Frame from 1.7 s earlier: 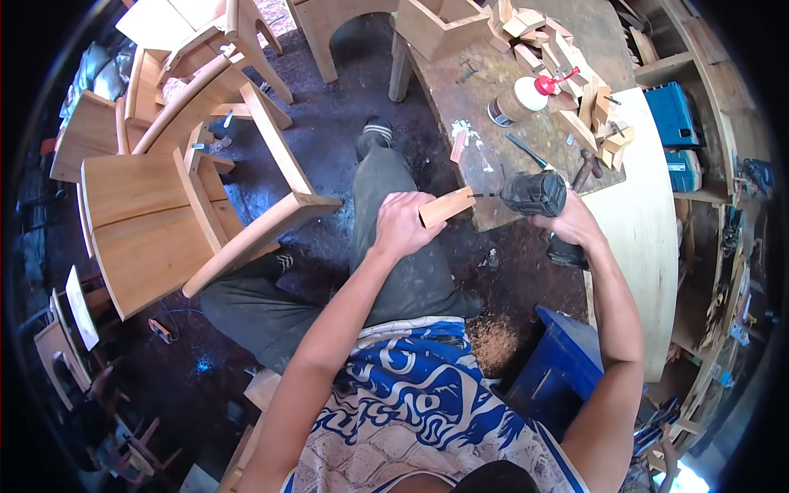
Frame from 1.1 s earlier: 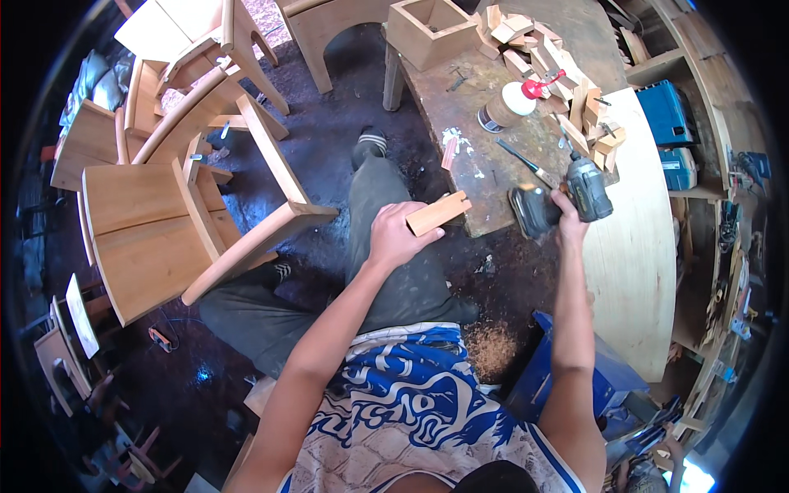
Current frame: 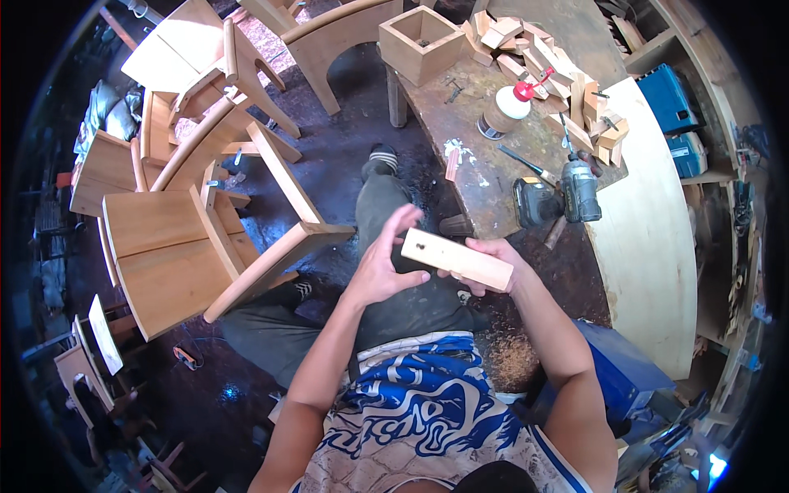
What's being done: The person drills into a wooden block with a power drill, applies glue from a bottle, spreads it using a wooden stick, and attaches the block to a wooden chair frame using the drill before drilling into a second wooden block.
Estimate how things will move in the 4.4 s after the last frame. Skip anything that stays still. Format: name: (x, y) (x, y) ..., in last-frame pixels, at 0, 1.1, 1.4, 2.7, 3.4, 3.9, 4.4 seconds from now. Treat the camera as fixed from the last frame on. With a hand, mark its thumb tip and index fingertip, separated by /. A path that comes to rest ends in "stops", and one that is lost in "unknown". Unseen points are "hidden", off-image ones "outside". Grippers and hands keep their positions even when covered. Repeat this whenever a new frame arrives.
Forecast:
angled wooden block with metal tab: (457, 260) (451, 227) (450, 233) stops
cordless power drill: (565, 196) (565, 196) (565, 196) (565, 196) (563, 191) (559, 241) (543, 232)
small dark screw: hidden hidden hidden (563, 119) (523, 174) (489, 217) (481, 220)
left hand: (428, 277)/(410, 206) (441, 244)/(429, 226) stops
right hand: (472, 233)/(442, 252) (535, 149)/(535, 146) (605, 136)/(601, 124) (566, 115)/(557, 112) (551, 200)/(563, 189) (566, 266)/(564, 245) (553, 261)/(547, 235)

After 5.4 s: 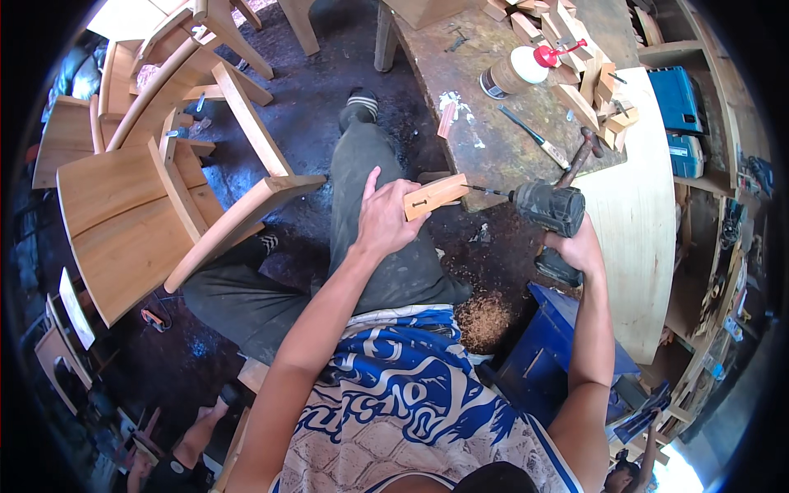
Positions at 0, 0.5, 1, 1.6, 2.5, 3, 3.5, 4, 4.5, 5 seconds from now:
cordless power drill: (552, 219) (554, 219) (550, 218) (548, 207) (533, 197) (530, 194) (532, 192) (541, 193) (515, 220) (581, 190)
right hand: (546, 239)/(545, 209) (548, 238)/(546, 207) (547, 233)/(543, 203) (548, 224)/(541, 202) (539, 211)/(532, 195) (528, 216)/(526, 191) (529, 212)/(531, 192) (534, 215)/(533, 183) (525, 241)/(528, 225) (561, 182)/(577, 174)

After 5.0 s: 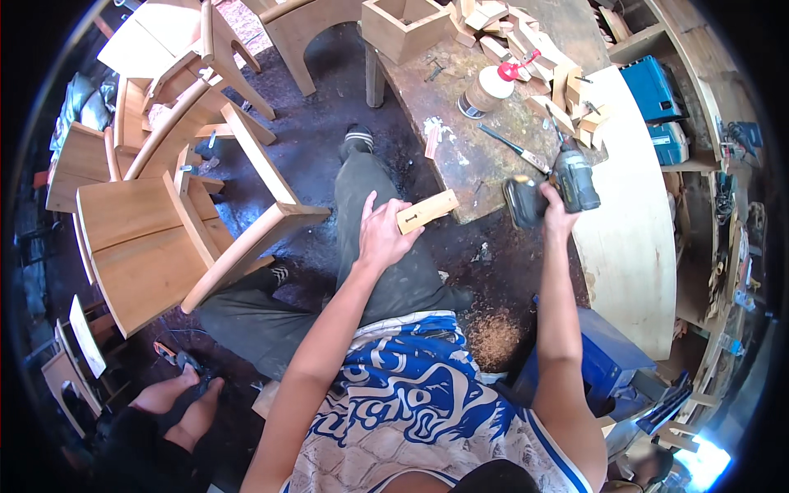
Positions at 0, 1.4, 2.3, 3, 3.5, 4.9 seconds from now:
cordless power drill: (561, 187) (549, 171) (549, 171) (549, 171) (547, 170) (534, 222)
small dark screw: hidden hidden (552, 91) (552, 99) hidden (460, 200)
right hand: (542, 184)/(556, 175) (482, 178)/(481, 173) (557, 86)/(551, 81) (563, 101)/(555, 93) (529, 166)/(544, 158) (534, 237)/(531, 212)

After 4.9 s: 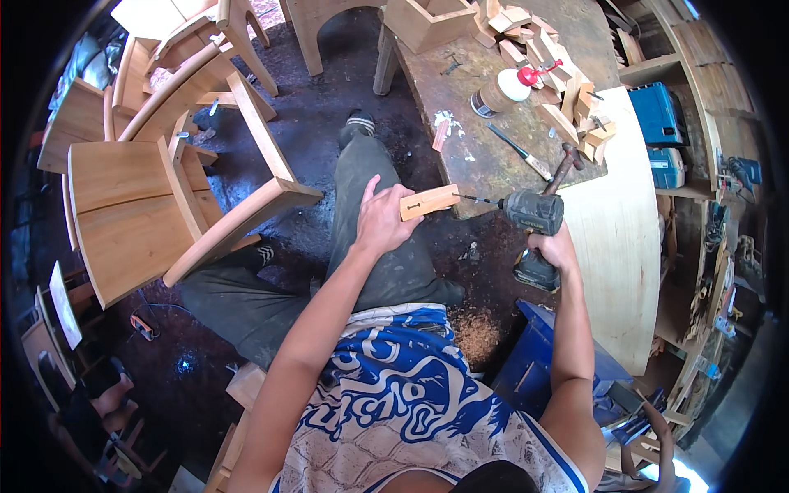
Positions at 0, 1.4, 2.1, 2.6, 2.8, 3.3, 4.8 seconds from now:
angled wooden block with metal tab: (429, 202) (427, 199) (367, 194) (591, 366) (594, 366) (292, 194) (300, 238)
cordless power drill: (536, 226) (547, 198) (554, 176) (560, 187) stops
glue bottle with red nozzle: (502, 92) (502, 92) (502, 92) (502, 92) (502, 92) (502, 92) (436, 120)
small dark screw: (462, 196) (454, 193) (554, 280) (627, 363) (637, 363) hidden hidden
left hand: (419, 218)/(411, 197) (418, 216)/(407, 196) (337, 225)/(364, 197) (569, 330)/(572, 339) (573, 341)/(575, 352) (267, 241)/(264, 213) (288, 284)/(321, 248)
right hand: (532, 241)/(531, 216) (542, 215)/(539, 195) (537, 166)/(548, 167) (283, 269)/(272, 258) (270, 318)/(259, 312) (520, 116)/(469, 95) (476, 134)/(436, 82)

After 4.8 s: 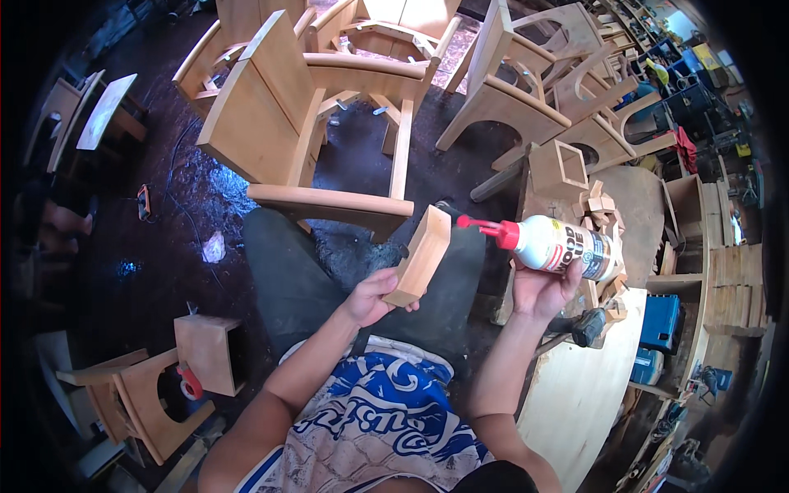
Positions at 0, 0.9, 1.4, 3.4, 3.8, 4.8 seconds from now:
angled wooden block with metal tab: (420, 256) (435, 274) (436, 280) (454, 243) (416, 232) (406, 242)
glue bottle with red nozzle: (557, 246) (555, 270) (560, 272) (555, 294) (569, 253) (578, 265)
left hand: (391, 279)/(421, 274) (392, 292)/(429, 297) (392, 298)/(428, 303) (432, 245)/(464, 245) (401, 238)/(429, 232) (394, 260)/(415, 245)
right hand: (579, 264)/(568, 227) (568, 305)/(582, 233) (569, 297)/(583, 237) (572, 324)/(584, 265) (588, 271)/(578, 232) (503, 267)/(514, 262)

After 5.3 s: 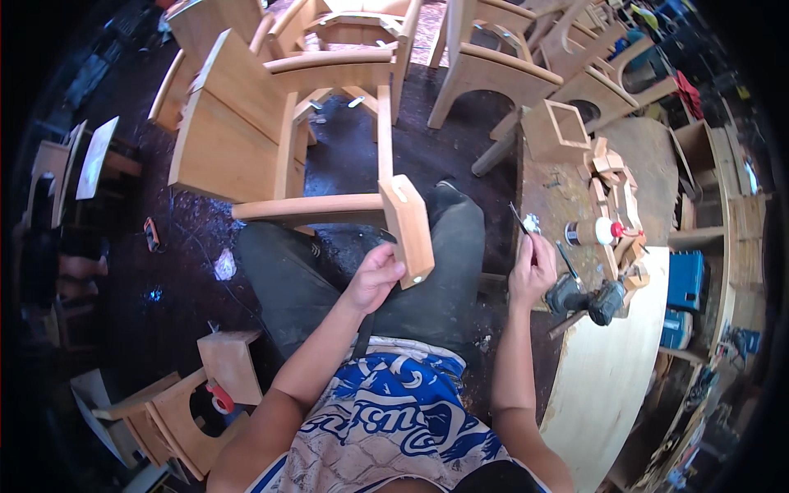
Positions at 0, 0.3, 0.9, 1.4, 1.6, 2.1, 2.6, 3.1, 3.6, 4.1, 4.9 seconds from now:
angled wooden block with metal tab: (408, 230) (408, 244) (401, 244) (408, 251) (397, 245) (405, 247) (412, 248) (412, 250) (410, 250) (406, 247) (415, 257)
flat wooden spreading stick: (523, 228) (435, 227) (420, 254) (427, 240) (433, 255) (434, 242) (432, 245) (430, 246) (431, 251) (439, 253) (433, 238)
left hand: (398, 264)/(412, 244) (397, 289)/(408, 266) (393, 291)/(403, 262) (396, 295)/(408, 266) (390, 289)/(401, 262) (396, 292)/(409, 265) (402, 293)/(412, 267) (402, 293)/(410, 269) (402, 292)/(410, 269) (399, 290)/(407, 266) (405, 297)/(413, 272)
right hand: (527, 240)/(530, 234) (457, 246)/(460, 238) (443, 270)/(442, 263) (449, 257)/(450, 250) (455, 264)/(457, 259) (456, 263)/(455, 255) (453, 263)/(453, 256) (452, 262)/(452, 258) (453, 267)/(452, 262) (459, 265)/(459, 261) (456, 252)/(459, 247)

